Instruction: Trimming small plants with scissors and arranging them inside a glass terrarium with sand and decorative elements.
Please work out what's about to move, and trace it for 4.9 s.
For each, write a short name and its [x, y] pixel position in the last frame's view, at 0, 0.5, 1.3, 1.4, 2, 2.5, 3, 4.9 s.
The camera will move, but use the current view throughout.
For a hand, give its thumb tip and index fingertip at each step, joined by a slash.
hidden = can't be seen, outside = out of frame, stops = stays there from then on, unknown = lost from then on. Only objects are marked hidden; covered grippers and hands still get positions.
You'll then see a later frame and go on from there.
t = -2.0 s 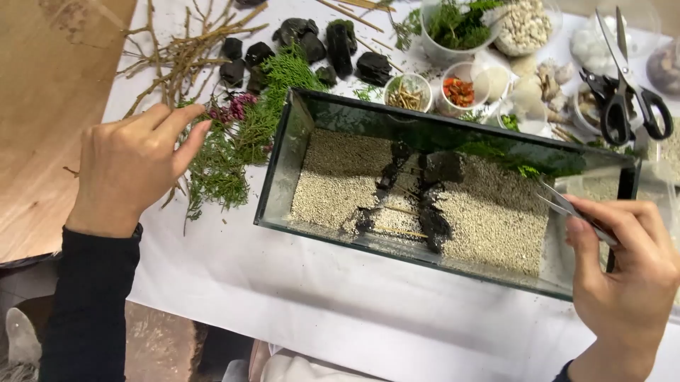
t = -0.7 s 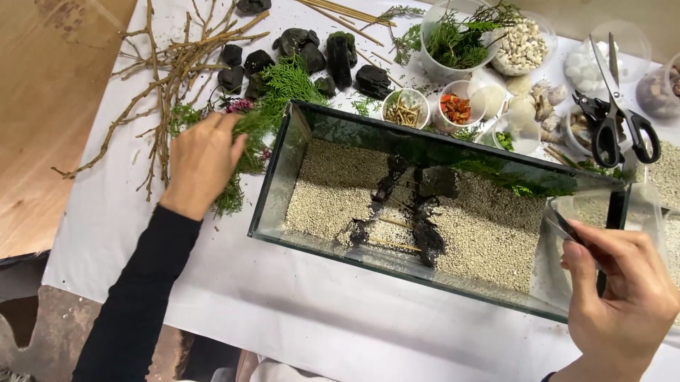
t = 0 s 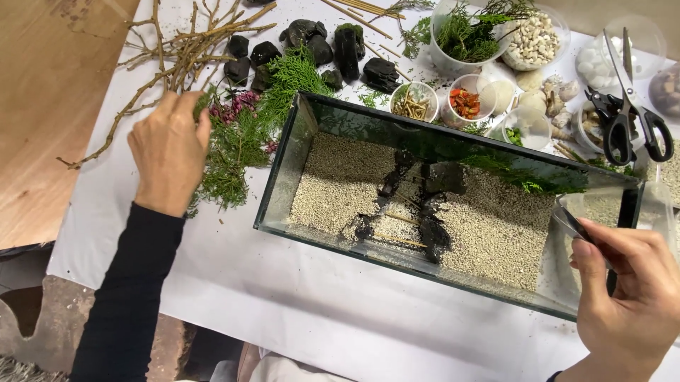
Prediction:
metal tweezers: [576, 225] [576, 225] [576, 227] [576, 226] [584, 225] [586, 224] [583, 223] [552, 50]
left hand: [206, 112]/[200, 94] [242, 145]/[223, 141] [252, 145]/[233, 137] [243, 142]/[232, 138] [233, 124]/[216, 124] [250, 142]/[223, 127] [304, 54]/[282, 37] [467, 60]/[450, 44]
right hand: [583, 238]/[592, 221] [582, 238]/[591, 221] [581, 238]/[591, 221] [580, 238]/[590, 220] [592, 234]/[599, 221] [594, 235]/[601, 222] [593, 237]/[598, 224] [487, 49]/[495, 42]

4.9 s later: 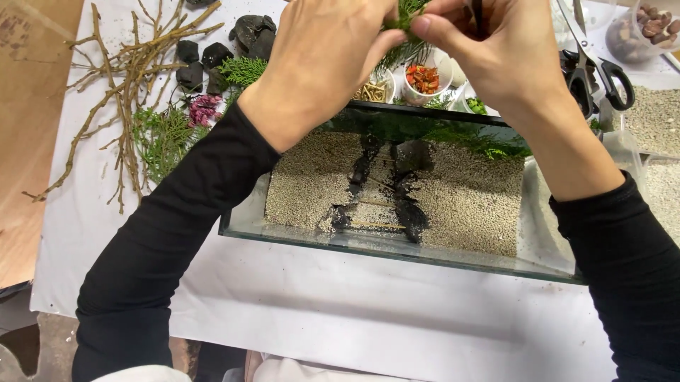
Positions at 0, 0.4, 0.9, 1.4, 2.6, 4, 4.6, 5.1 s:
metal tweezers: [477, 15] [453, 42] [445, 75] [434, 51] [432, 67] [452, 47] [436, 39] [453, 34]
green conifer sprig: [405, 27] [389, 57] [379, 68] [389, 74] [391, 69] [381, 79] [385, 78] [395, 65]
left hand: [400, 37]/[378, 22] [378, 60]/[362, 54] [371, 68]/[356, 65] [386, 73]/[369, 71] [388, 72]/[370, 74] [381, 64]/[384, 57] [392, 64]/[387, 42] [395, 61]/[386, 48]
right hand: [414, 23]/[421, 15] [404, 50]/[412, 53] [429, 103]/[428, 80] [406, 58]/[416, 59] [409, 84]/[413, 83] [428, 90]/[425, 69] [394, 67]/[410, 68] [404, 52]/[411, 43]

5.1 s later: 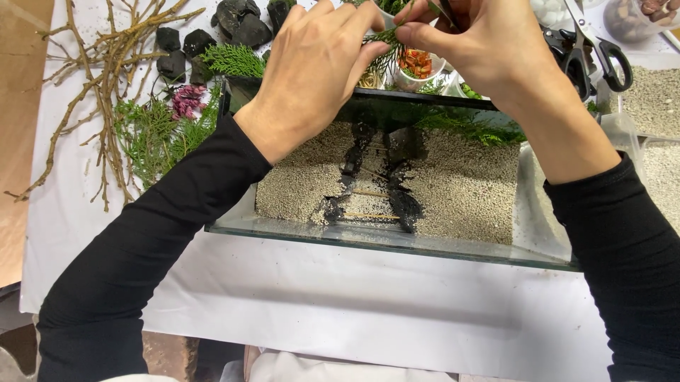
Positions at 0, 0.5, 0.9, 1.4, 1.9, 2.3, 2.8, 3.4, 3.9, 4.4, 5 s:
metal tweezers: [446, 14] [446, 10] [436, 15] [440, 17] [430, 46] [464, 16] [466, 15] [493, 78] stops
black-handled scissors: [585, 36] [585, 36] [585, 36] [585, 36] [585, 36] [585, 36] [585, 36] [584, 37] [584, 38] [583, 37] [561, 65]
green conifer sprig: [385, 49] [388, 42] [390, 45] [387, 52] [370, 56] [380, 45] [383, 42] [382, 48] [268, 27] [267, 26] [267, 36]
left hand: [385, 45]/[375, 30] [374, 32]/[366, 31] [383, 37]/[371, 35] [381, 36]/[376, 32] [368, 36]/[360, 41] [375, 43]/[368, 41] [383, 46]/[374, 44] [383, 57]/[377, 49] [385, 48]/[371, 46] [379, 47]/[369, 50] [386, 39]/[372, 42]
right hand: [394, 33]/[401, 24] [399, 24]/[400, 11] [394, 31]/[396, 9] [407, 34]/[418, 37] [412, 68]/[406, 41] [403, 20]/[410, 19] [461, 26]/[463, 21] [481, 81]/[491, 54] [575, 73]/[596, 28] [569, 67]/[598, 31] [554, 128]/[550, 68]

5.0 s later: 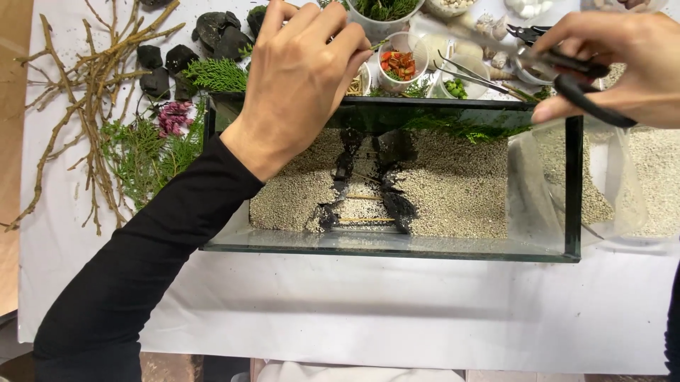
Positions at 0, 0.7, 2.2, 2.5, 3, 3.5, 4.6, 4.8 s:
black-handled scissors: [542, 64] [491, 73] [480, 35] [419, 29] [478, 25] [450, 34] [499, 25] [485, 28]
green conifer sprig: [250, 50] [371, 48] [373, 57] [376, 54] [385, 11] [364, 10] [401, 13] [394, 16]
left hand: [369, 45]/[355, 49] [372, 50]/[355, 51] [376, 58]/[358, 53] [380, 70]/[367, 50] [386, 38]/[354, 28] [393, 51]/[369, 27] [358, 23]/[336, 37] [356, 25]/[336, 31]
right hand: [541, 122]/[532, 63] [505, 121]/[496, 67] [432, 61]/[437, 15] [380, 56]/[387, 17] [425, 6]/[448, 10] [400, 31]/[414, 14] outside/[463, 3] [431, 25]/[447, 10]

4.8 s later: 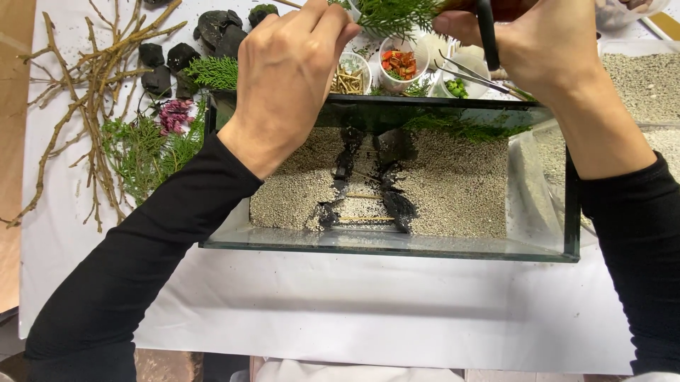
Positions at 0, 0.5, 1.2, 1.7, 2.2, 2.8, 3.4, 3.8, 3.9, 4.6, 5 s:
black-handled scissors: [486, 27] [514, 27] [520, 51] [491, 58] [491, 62] [482, 67] [489, 77] [477, 65] [475, 65] [467, 67] [469, 72]
green conifer sprig: [395, 15] [368, 17] [350, 25] [354, 34] [346, 41] [350, 40] [351, 39] [359, 33] stops
left hand: [358, 24]/[338, 30] [321, 19]/[313, 24] [300, 17]/[298, 21] [301, 24]/[293, 29] [300, 32]/[291, 32] [302, 32]/[296, 34] [303, 35]/[294, 35] [311, 26]/[303, 28] stops
right hand: [433, 25]/[448, 9] [465, 25]/[488, 23] [537, 114]/[531, 52] [506, 110]/[499, 53] [505, 122]/[496, 56] [500, 107]/[496, 54] [506, 117]/[498, 66] [492, 122]/[475, 60] [491, 120]/[473, 60] [482, 117]/[476, 58] [482, 119]/[478, 64]

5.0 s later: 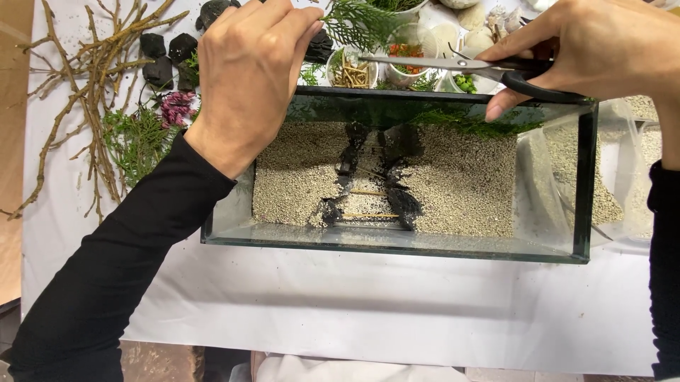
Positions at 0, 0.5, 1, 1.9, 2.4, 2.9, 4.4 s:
black-handled scissors: [480, 66] [468, 58] [459, 57] [490, 63] [496, 48] [491, 42] [486, 38]
green conifer sprig: [369, 22] [385, 16] [384, 14] [372, 14] [375, 15] [378, 17] [371, 15]
left hand: [321, 18]/[310, 21] [330, 20]/[322, 15] [330, 19]/[321, 22] [322, 23]/[313, 24] [326, 26]/[313, 30] [321, 30]/[316, 27] [315, 30]/[309, 29]
right hand: [492, 114]/[490, 57] [476, 118]/[458, 54] [470, 115]/[459, 51] [497, 124]/[487, 63] [497, 105]/[489, 56] [485, 99]/[480, 52] [477, 95]/[468, 50]

